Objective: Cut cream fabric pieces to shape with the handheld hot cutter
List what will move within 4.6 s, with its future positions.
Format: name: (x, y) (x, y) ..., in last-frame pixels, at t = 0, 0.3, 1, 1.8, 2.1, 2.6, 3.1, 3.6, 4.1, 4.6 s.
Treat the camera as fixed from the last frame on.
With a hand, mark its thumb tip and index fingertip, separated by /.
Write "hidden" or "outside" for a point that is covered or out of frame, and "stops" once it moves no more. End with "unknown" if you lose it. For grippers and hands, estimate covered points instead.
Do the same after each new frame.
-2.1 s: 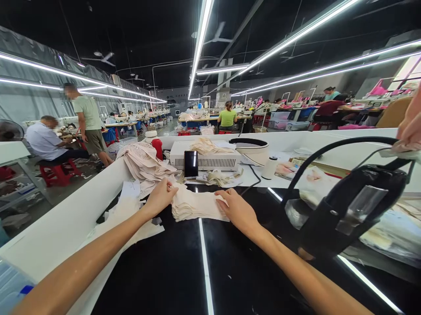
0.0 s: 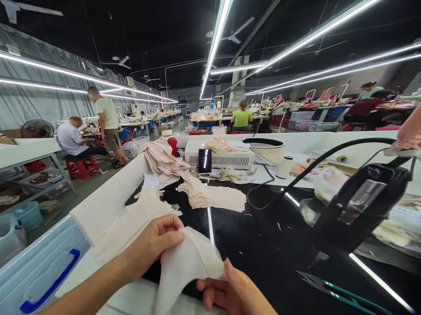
black handheld hot cutter: (360, 208) (360, 208) (360, 208) (360, 208) (360, 208) (360, 208) (360, 208) (335, 206) (323, 229) (317, 227)
cream fabric piece: (186, 262) (190, 273) (201, 294) (189, 250) (186, 246) (186, 247) (191, 252) (196, 251) stops
left hand: (190, 233)/(176, 238) (205, 237)/(182, 257) (220, 264)/(205, 280) (165, 229)/(166, 233) (207, 279)/(218, 265) (205, 276)/(219, 264) (214, 282)/(230, 274) (223, 287)/(232, 277) (240, 283)/(236, 292) (241, 284)/(240, 294)

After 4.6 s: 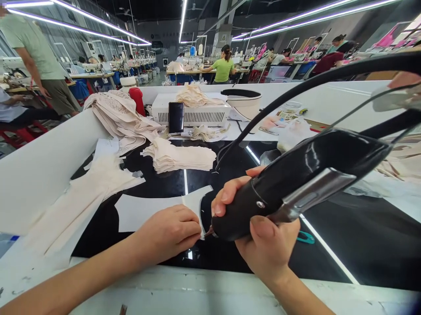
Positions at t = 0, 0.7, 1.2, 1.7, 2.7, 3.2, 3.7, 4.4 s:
black handheld hot cutter: (296, 184) (298, 185) (296, 186) (297, 185) (295, 186) (289, 186) (283, 181) (273, 181)
left hand: (200, 232)/(200, 239) (201, 230)/(201, 238) (197, 223)/(198, 226) (190, 225)/(199, 237) (188, 231)/(201, 234) stops
right hand: (251, 212)/(252, 177) (253, 214)/(249, 177) (253, 216)/(249, 176) (255, 217)/(250, 177) (252, 217)/(249, 176) (250, 214)/(249, 179) (246, 201)/(247, 178) (237, 195)/(241, 184)

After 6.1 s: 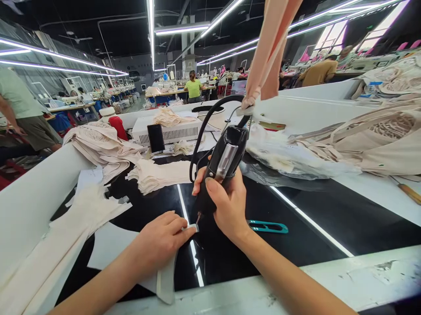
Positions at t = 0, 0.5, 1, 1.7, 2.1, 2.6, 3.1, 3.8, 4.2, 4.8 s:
black handheld hot cutter: (222, 167) (221, 167) (217, 168) (223, 174) (224, 174) (217, 167) (209, 170) (219, 174) (212, 178) (219, 177)
left hand: (179, 230)/(195, 229) (176, 232)/(192, 230) (175, 232)/(192, 229) (170, 235)/(188, 235) (166, 236)/(183, 233) (170, 235)/(184, 234) (171, 235)/(185, 232) (167, 237)/(184, 234) (169, 236)/(184, 233) (165, 234)/(179, 225)
right hand: (200, 176)/(209, 172) (199, 176)/(206, 172) (196, 176)/(204, 175) (199, 184)/(208, 178) (201, 184)/(209, 178) (198, 175)/(205, 168) (191, 178)/(197, 173) (200, 182)/(205, 168) (194, 185)/(199, 179) (199, 185)/(205, 180)

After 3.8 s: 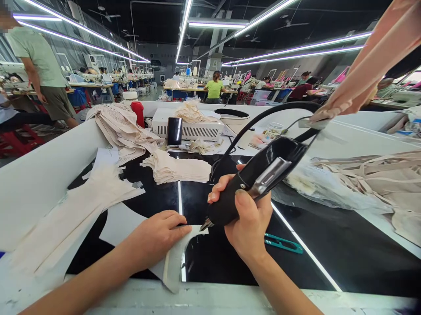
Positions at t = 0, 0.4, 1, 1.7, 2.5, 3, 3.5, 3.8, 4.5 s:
black handheld hot cutter: (255, 180) (245, 183) (252, 184) (260, 191) (261, 201) (262, 190) (236, 182) (232, 182) (228, 186)
cream fabric piece: (149, 241) (148, 241) (148, 241) (146, 233) stops
left hand: (173, 229)/(190, 230) (175, 229)/(190, 229) (172, 226)/(188, 221) (160, 236)/(179, 235) (178, 250)/(184, 235) (185, 266)/(186, 237) (186, 269)/(187, 239) (185, 269)/(187, 238) (177, 265)/(182, 243)
right hand: (234, 185)/(237, 172) (224, 187)/(228, 181) (229, 187)/(233, 183) (226, 196)/(236, 192) (222, 209)/(237, 195) (227, 197)/(233, 192) (212, 190)/(217, 184) (207, 185)/(215, 182) (198, 192)/(210, 189)

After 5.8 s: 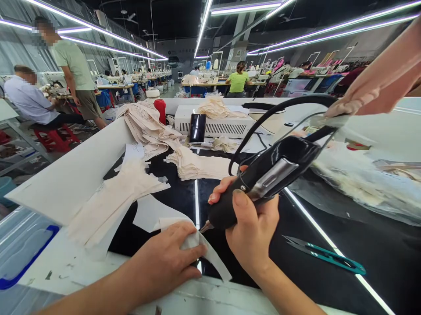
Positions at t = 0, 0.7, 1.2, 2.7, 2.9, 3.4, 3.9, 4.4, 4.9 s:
black handheld hot cutter: (263, 181) (278, 173) (335, 209) (321, 213) (322, 213) (308, 201) (295, 194) (281, 186) (293, 196)
cream fabric piece: (173, 226) (166, 221) (176, 233) (176, 234) (176, 234) (177, 234) (177, 234) (179, 232) (184, 248)
left hand: (199, 271)/(205, 248) (168, 229)/(188, 227) (189, 237)/(189, 231) (211, 259)/(217, 255) (208, 259)/(216, 253) (202, 257)/(216, 255) (205, 258)/(219, 255) (210, 261)/(220, 254) (205, 265)/(203, 252)
right hand: (230, 186)/(239, 182) (242, 179)/(251, 176) (287, 218)/(283, 202) (274, 223)/(278, 206) (274, 224)/(278, 205) (266, 207)/(269, 195) (253, 198)/(258, 196) (242, 191)/(251, 189) (254, 206)/(256, 188)

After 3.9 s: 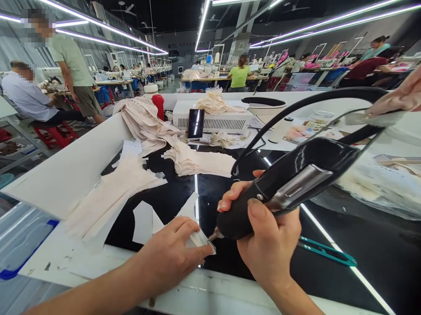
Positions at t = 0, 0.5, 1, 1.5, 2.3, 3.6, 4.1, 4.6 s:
black handheld hot cutter: (286, 186) (272, 179) (283, 189) (282, 190) (259, 178) (255, 176) (248, 170) (245, 171)
cream fabric piece: (174, 227) (175, 226) (180, 241) (178, 240) (178, 239) (180, 246) stops
left hand: (200, 250)/(214, 248) (205, 253)/(215, 247) (200, 257)/(198, 245) (186, 252)/(200, 242) (189, 254)/(201, 242) (179, 234)/(190, 228) stops
right hand: (244, 191)/(251, 189) (235, 184)/(244, 183) (244, 198)/(249, 182) (240, 199)/(249, 194) (222, 185)/(232, 182) (221, 184)/(230, 182) (214, 178)/(224, 174) (212, 177)/(222, 173)

